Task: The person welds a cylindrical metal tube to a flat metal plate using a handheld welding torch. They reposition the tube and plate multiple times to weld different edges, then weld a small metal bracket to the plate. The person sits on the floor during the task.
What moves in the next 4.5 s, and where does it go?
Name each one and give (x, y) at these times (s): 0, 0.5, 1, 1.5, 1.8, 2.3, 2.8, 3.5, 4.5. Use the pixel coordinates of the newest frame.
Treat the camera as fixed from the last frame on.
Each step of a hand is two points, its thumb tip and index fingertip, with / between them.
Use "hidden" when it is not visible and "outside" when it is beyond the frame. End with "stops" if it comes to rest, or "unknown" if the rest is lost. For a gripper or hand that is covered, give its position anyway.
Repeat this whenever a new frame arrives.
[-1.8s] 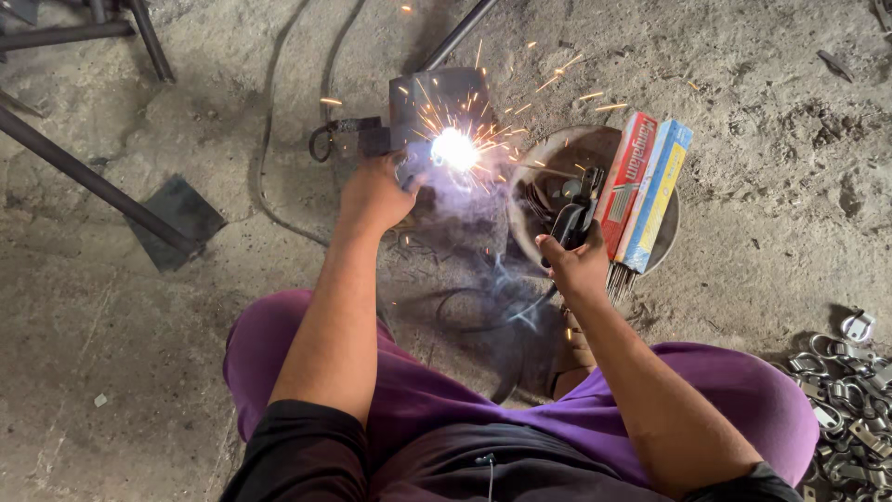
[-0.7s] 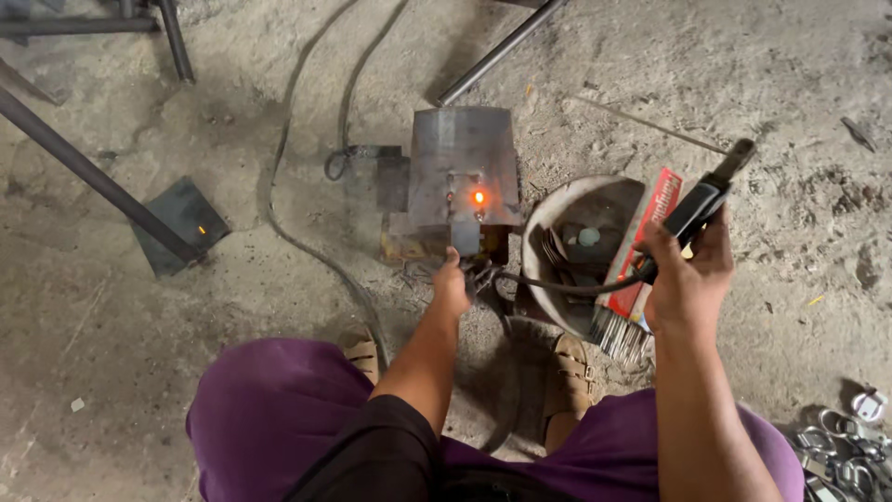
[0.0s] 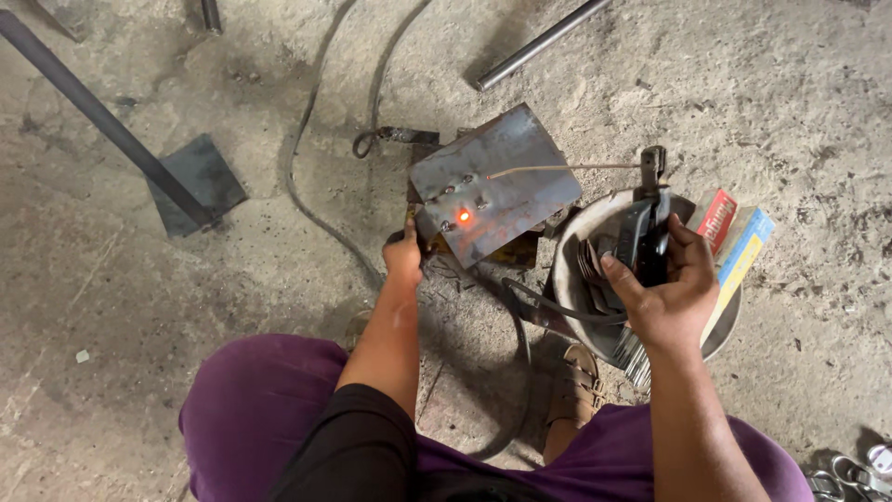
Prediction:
black welding electrode holder with rod: (647, 223) (617, 231) (611, 236) (609, 240) (610, 238) (609, 239) (609, 240) (635, 233) (677, 236)
metal plate with small bracket: (492, 184) (496, 190) (500, 195) (500, 195) (500, 195) (500, 195) (500, 195) (500, 195) (246, 184)
small dark welding glass: hidden hidden (352, 279) (348, 281) (347, 283) (349, 289) (347, 281) (395, 261) (158, 164)
left hand: (411, 205)/(423, 222) (385, 224)/(396, 251) (352, 248)/(363, 269) (344, 248)/(363, 272) (344, 250)/(363, 271) (348, 251)/(362, 274) (343, 250)/(359, 267) (387, 227)/(405, 234) (186, 138)/(221, 165)
right hand: (610, 255)/(663, 220) (581, 267)/(631, 232) (575, 269)/(623, 233) (574, 273)/(623, 237) (573, 270)/(623, 236) (573, 273)/(621, 238) (572, 271)/(619, 242) (594, 262)/(646, 231) (697, 208)/(675, 204)

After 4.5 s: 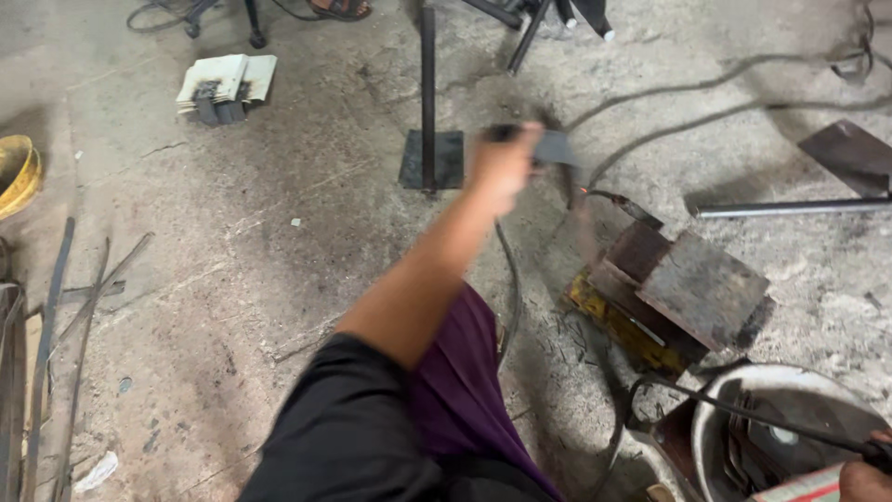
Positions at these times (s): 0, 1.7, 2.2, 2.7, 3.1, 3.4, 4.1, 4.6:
black welding electrode holder with rod: (878, 452) hidden hidden hidden (848, 424) (869, 468) outside outside
metal plate with small bracket: (564, 174) hidden hidden (362, 82) stops
long metal tube with dark plate: (429, 119) (425, 122) (447, 134) (466, 152) (517, 155) (559, 115) (597, 193) (576, 68)
small dark welding glass: (503, 134) hidden (431, 116) (434, 73) (516, 53) outside (682, 182) (585, 208)
left hand: (535, 129)/(533, 156) (429, 94)/(399, 91) (444, 118)/(431, 113) (451, 79)/(443, 78) (539, 64)/(523, 50) outside (737, 203)/(728, 184) (563, 115)/(529, 80)

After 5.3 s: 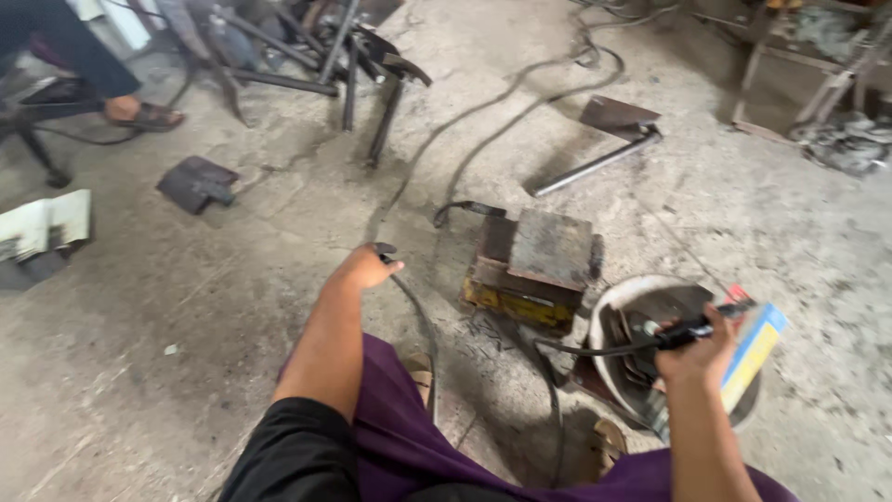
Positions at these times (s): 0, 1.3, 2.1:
black welding electrode holder with rod: (697, 328) (746, 407) (747, 410)
small dark welding glass: (383, 252) (418, 272) (424, 271)
left hand: (411, 262)/(393, 247) (439, 289)/(431, 271) (444, 290)/(434, 271)
right hand: (710, 304)/(712, 302) (755, 383)/(781, 400) (752, 411)/(758, 393)

